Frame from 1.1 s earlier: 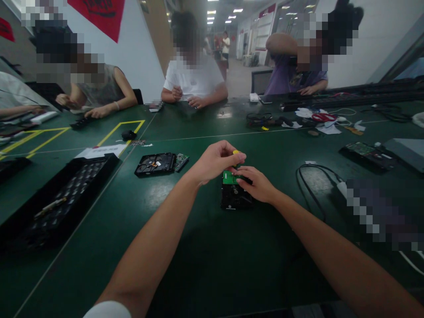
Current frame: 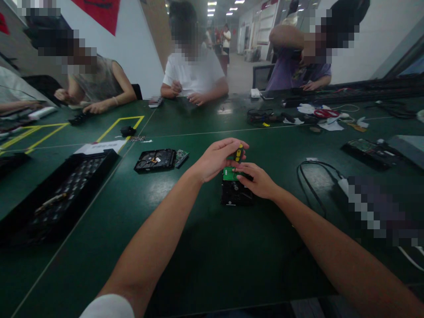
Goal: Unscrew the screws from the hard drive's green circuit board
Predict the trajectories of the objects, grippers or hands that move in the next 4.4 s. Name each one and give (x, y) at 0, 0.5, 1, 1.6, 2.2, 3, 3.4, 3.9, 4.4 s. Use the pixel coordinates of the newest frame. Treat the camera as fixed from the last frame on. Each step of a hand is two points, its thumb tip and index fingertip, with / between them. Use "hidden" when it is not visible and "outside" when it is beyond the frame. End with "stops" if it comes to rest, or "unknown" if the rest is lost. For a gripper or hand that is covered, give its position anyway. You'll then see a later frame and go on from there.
left hand: (244, 140)/(248, 148) (239, 142)/(243, 145) (238, 141)/(236, 147) (245, 146)/(245, 148) (238, 141)/(240, 148) (242, 144)/(237, 147) (243, 144)/(239, 147) (244, 142)/(242, 147) (243, 144)/(235, 149)

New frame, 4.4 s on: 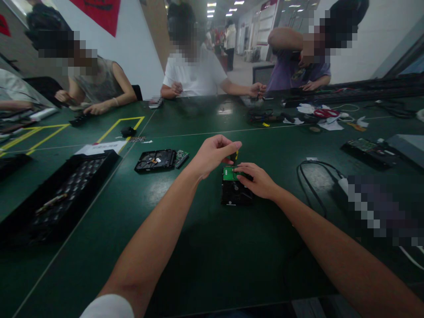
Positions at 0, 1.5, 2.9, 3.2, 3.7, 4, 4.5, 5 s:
left hand: (242, 143)/(234, 148) (242, 148)/(244, 149) (246, 145)/(245, 150) (239, 141)/(245, 143) (244, 142)/(247, 147) (241, 141)/(245, 145) (243, 143)/(248, 146) (243, 147)/(235, 148)

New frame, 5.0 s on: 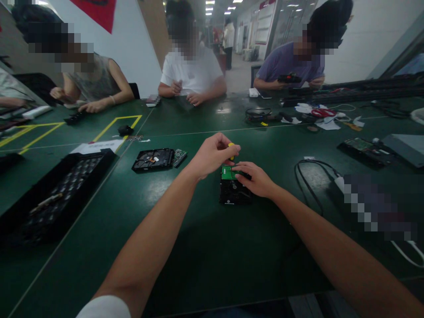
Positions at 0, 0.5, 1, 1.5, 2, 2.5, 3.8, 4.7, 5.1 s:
left hand: (242, 146)/(234, 147) (238, 141)/(244, 148) (241, 138)/(244, 145) (242, 146)/(240, 140) (240, 142)/(237, 146) (238, 139)/(241, 147) (240, 140)/(241, 146) stops

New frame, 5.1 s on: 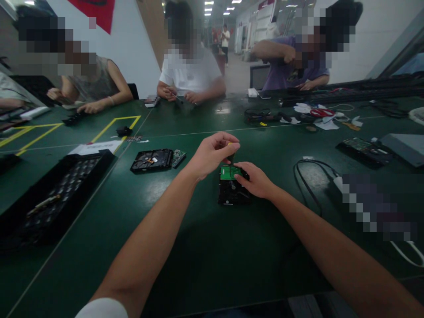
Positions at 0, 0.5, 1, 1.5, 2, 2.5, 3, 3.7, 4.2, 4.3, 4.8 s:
left hand: (241, 145)/(238, 144) (237, 139)/(244, 144) (244, 148)/(242, 147) (236, 138)/(240, 144) (239, 145)/(236, 146) (237, 139)/(243, 144) (236, 140)/(231, 138) (229, 137)/(229, 143) (232, 137)/(234, 143) (228, 136)/(234, 143) (240, 142)/(236, 145)

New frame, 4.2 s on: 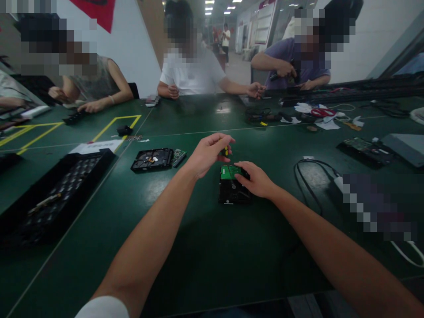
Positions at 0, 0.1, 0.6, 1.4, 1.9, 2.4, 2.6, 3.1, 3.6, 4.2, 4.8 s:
yellow and black screwdriver: (226, 152) (227, 151) (231, 155) (234, 156) (234, 154) (231, 154) (231, 154) (234, 157) (231, 153) stops
left hand: (232, 137)/(235, 143) (228, 136)/(234, 144) (241, 142)/(236, 146) (241, 143)/(235, 145) (239, 140)/(242, 146) (239, 142)/(243, 142) (238, 139)/(242, 145) (242, 143)/(236, 148) (235, 138)/(242, 146) stops

